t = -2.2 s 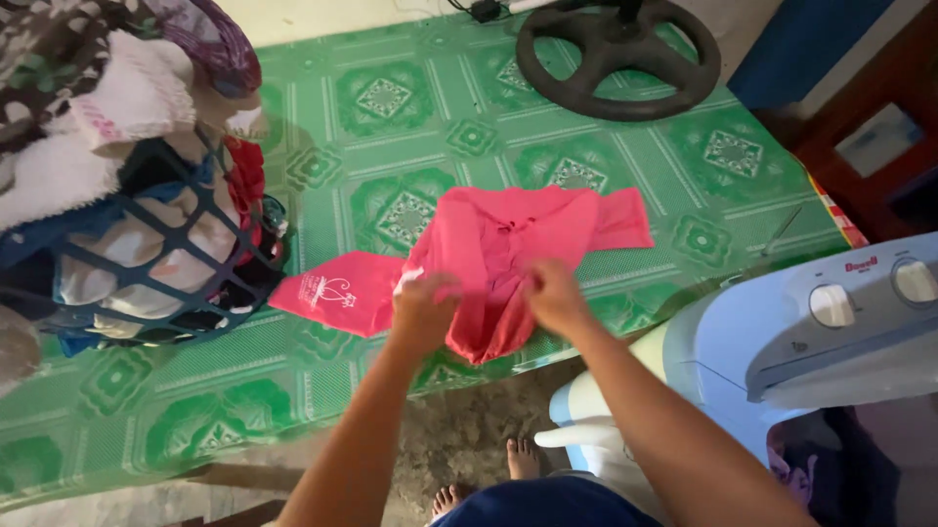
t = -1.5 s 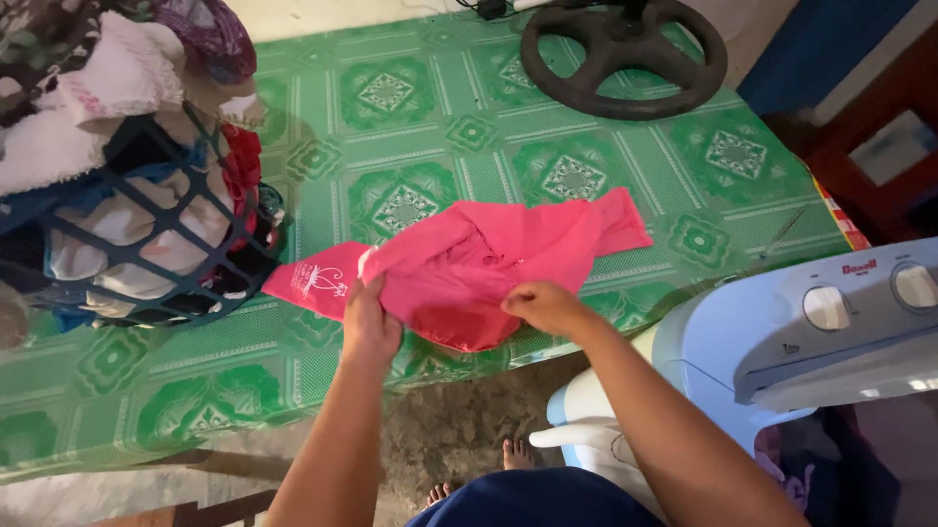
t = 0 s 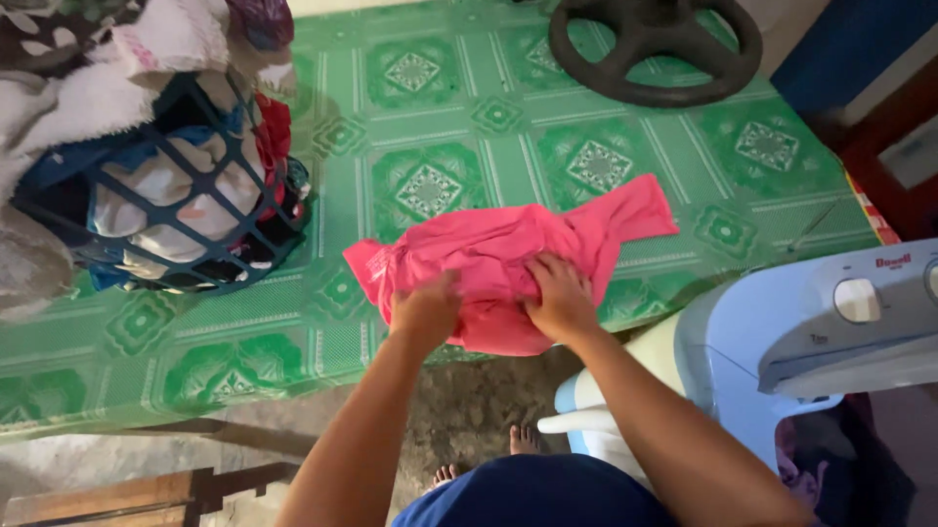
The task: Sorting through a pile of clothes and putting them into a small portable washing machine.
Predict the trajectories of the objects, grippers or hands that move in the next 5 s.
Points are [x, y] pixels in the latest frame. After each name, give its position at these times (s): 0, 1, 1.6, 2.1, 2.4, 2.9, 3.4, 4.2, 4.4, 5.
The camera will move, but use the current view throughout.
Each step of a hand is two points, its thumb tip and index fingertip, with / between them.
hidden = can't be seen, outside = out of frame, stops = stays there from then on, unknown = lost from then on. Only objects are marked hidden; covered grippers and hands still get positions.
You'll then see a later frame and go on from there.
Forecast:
pink shirt: [498, 272] [493, 289] [486, 292] [495, 272] [508, 254] [515, 259] [506, 251] [515, 258] [512, 254] [508, 271]
left hand: [462, 290]/[459, 276] [471, 274]/[442, 273] [429, 275]/[425, 272] [398, 243]/[394, 240] [409, 233]/[401, 217] [482, 278]/[485, 267] [543, 302]/[543, 282] [534, 293]/[513, 271] [529, 279]/[526, 274] [480, 245]/[490, 236]
right hand: [517, 295]/[521, 263] [534, 303]/[519, 285] [502, 289]/[515, 259] [566, 219]/[564, 207] [609, 192]/[616, 184] [575, 252]/[597, 242] [547, 314]/[546, 297] [549, 291]/[564, 287] [543, 295]/[561, 287] [558, 280]/[584, 255]

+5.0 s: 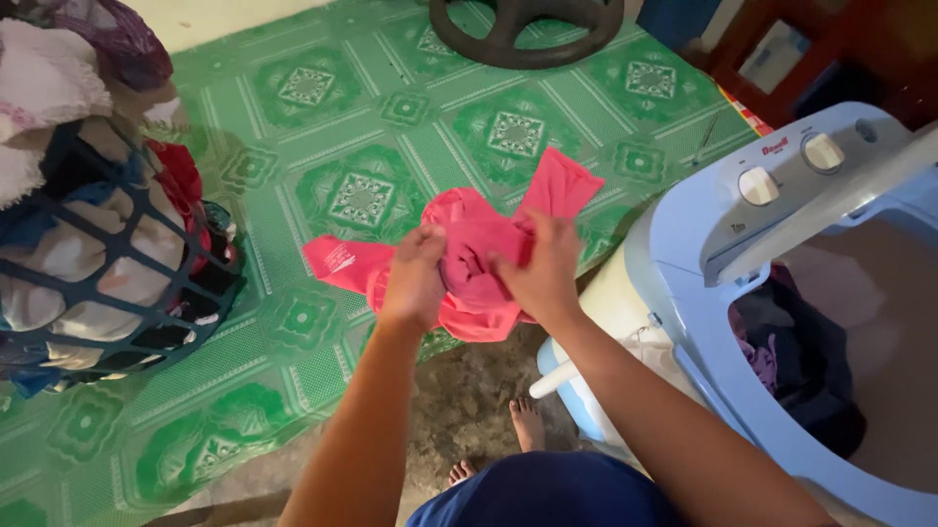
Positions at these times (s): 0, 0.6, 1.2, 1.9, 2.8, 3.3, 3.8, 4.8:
pink shirt: [469, 256] [472, 271] [481, 263] [477, 262] [480, 266] [485, 271] [459, 245] [457, 253]
left hand: [435, 238]/[441, 228] [416, 248]/[434, 247] [459, 239]/[426, 186] [402, 219]/[424, 209] [464, 253]/[460, 216] [445, 281]/[452, 285] [315, 217]/[316, 220] [414, 196]/[433, 192]
right hand: [518, 251]/[535, 221] [501, 207]/[479, 214] [512, 198]/[489, 201] [484, 206]/[492, 195] [474, 233]/[463, 232] [501, 194]/[503, 199] [609, 146]/[593, 155] [475, 223]/[476, 203]

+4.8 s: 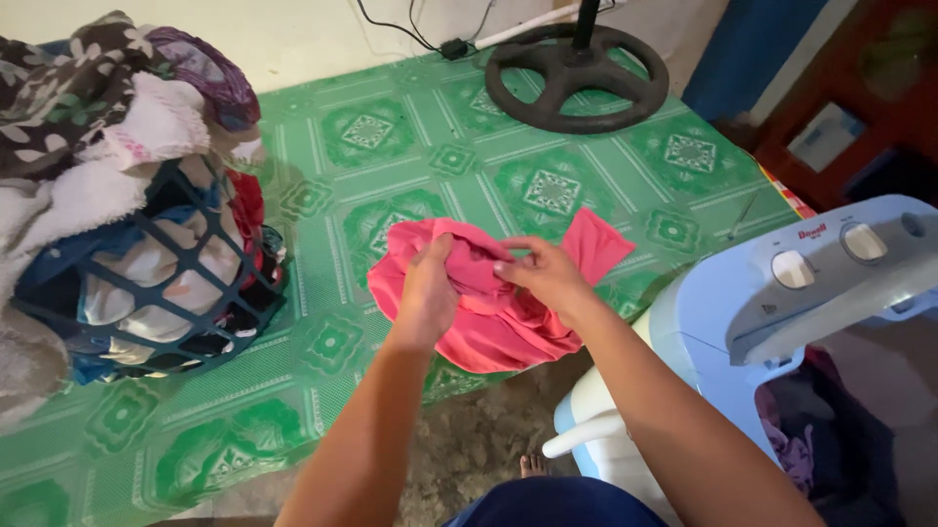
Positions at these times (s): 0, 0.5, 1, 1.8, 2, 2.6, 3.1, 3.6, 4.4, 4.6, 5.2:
left hand: [446, 236]/[464, 234] [440, 259]/[457, 251] [442, 272]/[419, 260] [462, 262]/[465, 262] [490, 308]/[471, 282] [451, 278]/[471, 270] [477, 270]/[472, 255] [411, 238]/[403, 237] [444, 250]/[438, 248] [443, 261]/[436, 257] [459, 266]/[472, 262]
right hand: [500, 266]/[503, 248] [534, 240]/[533, 249] [523, 235]/[504, 239] [523, 268]/[515, 276] [531, 260]/[513, 258] [514, 269]/[501, 269] [512, 246]/[487, 251] [540, 234]/[521, 235] [526, 242]/[529, 246] [546, 240]/[550, 243] [530, 255]/[527, 253]

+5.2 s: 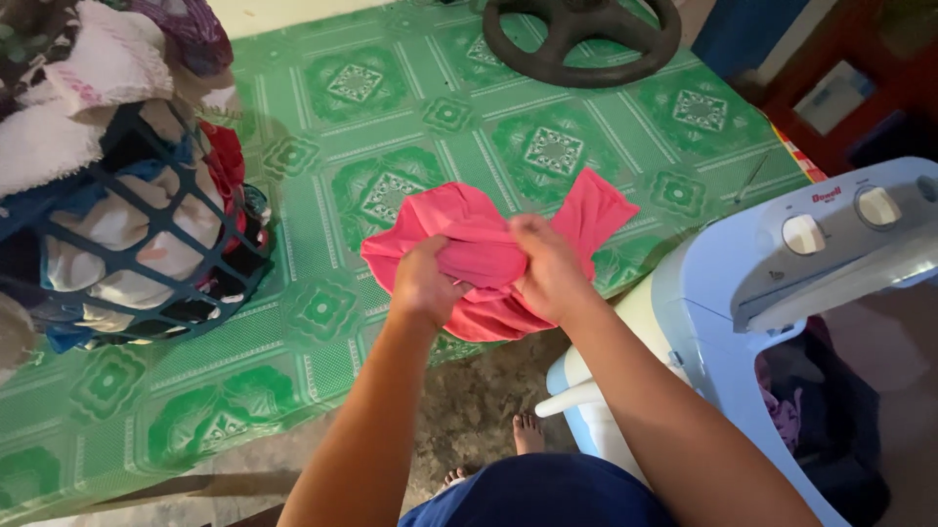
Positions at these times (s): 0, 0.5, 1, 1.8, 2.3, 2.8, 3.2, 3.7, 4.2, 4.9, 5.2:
pink shirt: [476, 259] [479, 256] [478, 256] [489, 261] [491, 254] [476, 256] [468, 278] [465, 284] [476, 288] [444, 280] [452, 285]
left hand: [443, 234]/[457, 231] [481, 251]/[464, 229] [446, 249]/[468, 241] [475, 240]/[480, 213] [454, 318]/[436, 279] [372, 310]/[347, 307] [415, 325]/[405, 331] [375, 328]/[315, 298] [347, 300]/[365, 306] [289, 264]/[308, 244] [359, 342]/[316, 321]
right hand: [516, 223]/[514, 221] [527, 238]/[509, 228] [493, 254]/[477, 244] [532, 233]/[526, 237] [599, 190]/[586, 191] [625, 182]/[640, 156] [551, 259]/[566, 238] [534, 295]/[577, 242] [581, 271]/[587, 275] [610, 203]/[611, 193] [566, 291]/[564, 271]

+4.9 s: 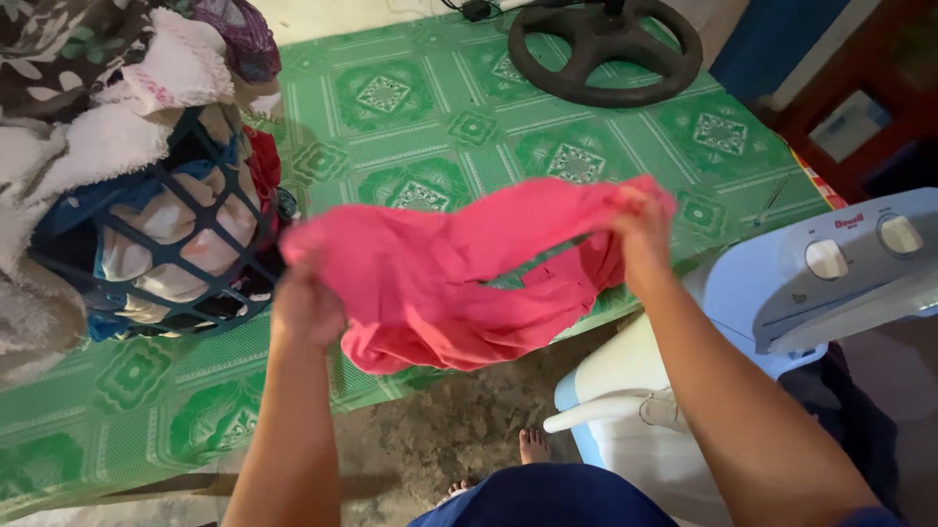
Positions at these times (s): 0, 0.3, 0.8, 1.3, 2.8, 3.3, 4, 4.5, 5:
pink shirt: [462, 275] [467, 283] [464, 291] [456, 281] [458, 314] [479, 321] [583, 462] [544, 484] [464, 517]
left hand: [315, 252]/[333, 235] [374, 335]/[333, 312] [341, 307]/[365, 303] [338, 291]/[340, 290] [403, 320]/[414, 305] [382, 342]/[385, 319] [551, 438]/[552, 425] [572, 475]/[567, 459] outside
right hand: [626, 207]/[627, 198] [578, 293]/[577, 274] [615, 250]/[610, 257] [644, 213]/[647, 211] [475, 341]/[482, 306] [558, 305]/[543, 308] [644, 391]/[619, 370] [594, 502]/[578, 411] [522, 503]/[508, 458]

